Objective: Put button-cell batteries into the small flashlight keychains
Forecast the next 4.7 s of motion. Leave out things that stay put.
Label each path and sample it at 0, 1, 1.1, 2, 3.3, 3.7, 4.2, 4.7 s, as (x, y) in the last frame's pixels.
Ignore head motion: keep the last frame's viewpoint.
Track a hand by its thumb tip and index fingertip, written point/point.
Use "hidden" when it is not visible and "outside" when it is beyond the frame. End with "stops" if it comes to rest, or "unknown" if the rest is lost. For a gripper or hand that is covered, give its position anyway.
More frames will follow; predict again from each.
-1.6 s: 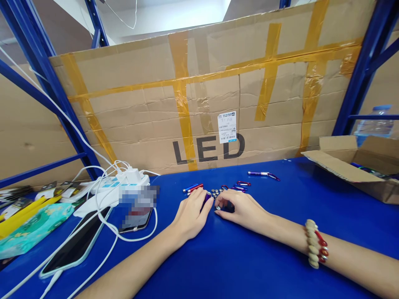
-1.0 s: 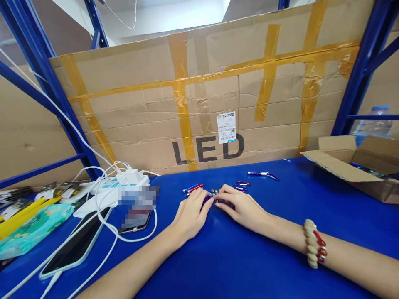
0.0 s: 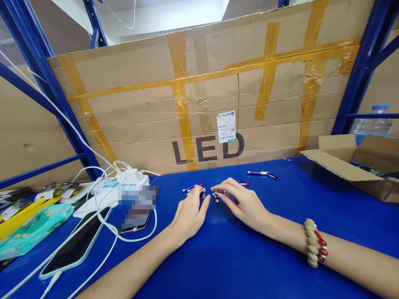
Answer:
purple flashlight body: (202, 196) (203, 196) (203, 196) (204, 196) (207, 200) (207, 200) (207, 200) (208, 204)
left hand: (209, 196)/(206, 198) (208, 199)/(207, 198) (208, 199)/(207, 198) (208, 200)/(207, 199) (209, 201)/(209, 206) (210, 201)/(210, 206) (209, 201)/(210, 205) (212, 204)/(216, 202)
right hand: (221, 193)/(212, 190) (222, 193)/(212, 190) (221, 193)/(212, 190) (222, 192)/(214, 188) (221, 198)/(211, 196) (219, 199)/(210, 196) (220, 199)/(210, 196) (218, 202)/(211, 197)

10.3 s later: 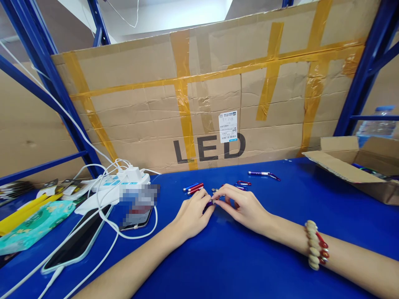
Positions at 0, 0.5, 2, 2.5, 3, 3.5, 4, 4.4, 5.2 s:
left hand: (213, 204)/(217, 201) (214, 203)/(217, 204) (214, 202)/(215, 203) (214, 201)/(212, 206) stops
right hand: (218, 202)/(213, 200) (223, 195)/(214, 194) (222, 196)/(213, 197) (224, 193)/(214, 193) (224, 193)/(214, 193) (224, 193)/(214, 193) (221, 195)/(214, 193) (224, 192)/(214, 190) (220, 197)/(213, 191)

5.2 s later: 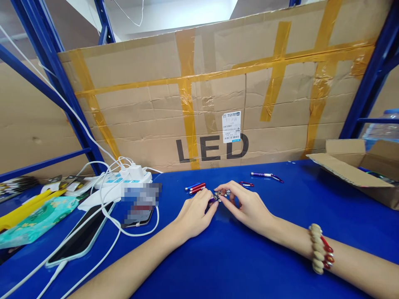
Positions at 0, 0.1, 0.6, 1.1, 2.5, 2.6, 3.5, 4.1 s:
purple flashlight body: (213, 200) (212, 200) (213, 200) (212, 199) (218, 209) (218, 208) (217, 209) (216, 203)
left hand: (217, 201)/(213, 207) (217, 201)/(213, 207) (217, 202)/(214, 206) (216, 199)/(214, 204) (217, 211)/(223, 208) (217, 211)/(223, 205) (221, 211)/(223, 213) (219, 205)/(225, 202)
right hand: (222, 197)/(216, 191) (223, 196)/(215, 191) (224, 195)/(214, 189) (226, 192)/(216, 188) (222, 209)/(227, 213) (221, 209)/(228, 213) (220, 209)/(230, 220) (220, 200)/(227, 217)

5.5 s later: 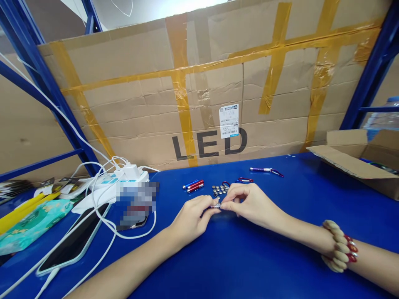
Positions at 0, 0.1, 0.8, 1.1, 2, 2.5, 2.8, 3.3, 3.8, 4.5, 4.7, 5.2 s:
purple flashlight body: (213, 207) (212, 206) (216, 209) (218, 208) (215, 203) (217, 206) (217, 201) (220, 207) (220, 207) (217, 201) (213, 196) (209, 193)
left hand: (217, 208)/(214, 214) (218, 207)/(215, 211) (220, 212)/(218, 214) (219, 213)/(218, 220) (219, 205)/(219, 207) (223, 208)/(224, 211) (217, 204)/(224, 203) (217, 209)/(223, 207) (220, 210)/(227, 205) (219, 204)/(224, 203) (216, 200)/(220, 200) (211, 195)/(214, 197)
right hand: (217, 205)/(224, 209) (218, 203)/(224, 207) (224, 206)/(226, 214) (219, 207)/(232, 223) (219, 202)/(226, 217) (220, 204)/(227, 214) (222, 201)/(229, 207) (224, 208)/(228, 214) (222, 207)/(230, 222) (224, 192)/(227, 219) (228, 180)/(222, 216) (230, 199)/(220, 215)

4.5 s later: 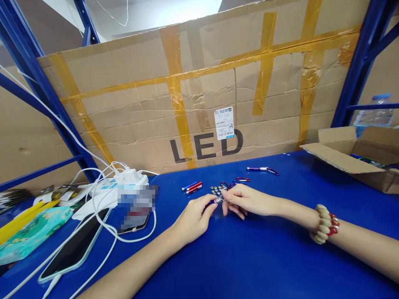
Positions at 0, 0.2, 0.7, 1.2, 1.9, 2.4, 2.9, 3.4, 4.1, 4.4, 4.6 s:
purple flashlight body: (215, 201) (210, 197) (207, 193) (206, 193) (199, 194) (197, 194) (191, 190) (192, 191) (197, 193) (200, 196) (196, 193)
purple flashlight cap with carabiner: (237, 184) (237, 184) (237, 184) (237, 184) (239, 186) (239, 188) (234, 186) (219, 189) (219, 197) (219, 202) (215, 199)
left hand: (216, 204)/(221, 203) (213, 200)/(217, 200) (209, 196)/(212, 197) (209, 195)/(211, 194) (205, 195)/(204, 194) (205, 192)/(201, 195) (201, 187)/(197, 192) (205, 188)/(198, 194) (212, 191)/(204, 196) (217, 199)/(206, 199) (214, 194)/(203, 196)
right hand: (221, 192)/(225, 218) (224, 180)/(220, 215) (227, 198)/(218, 215) (230, 206)/(217, 213) (240, 187)/(238, 187) (238, 193)/(238, 194) (234, 185)/(228, 187) (218, 189)/(214, 184) (215, 194)/(216, 193) (215, 200)/(214, 198) (215, 206)/(208, 196)

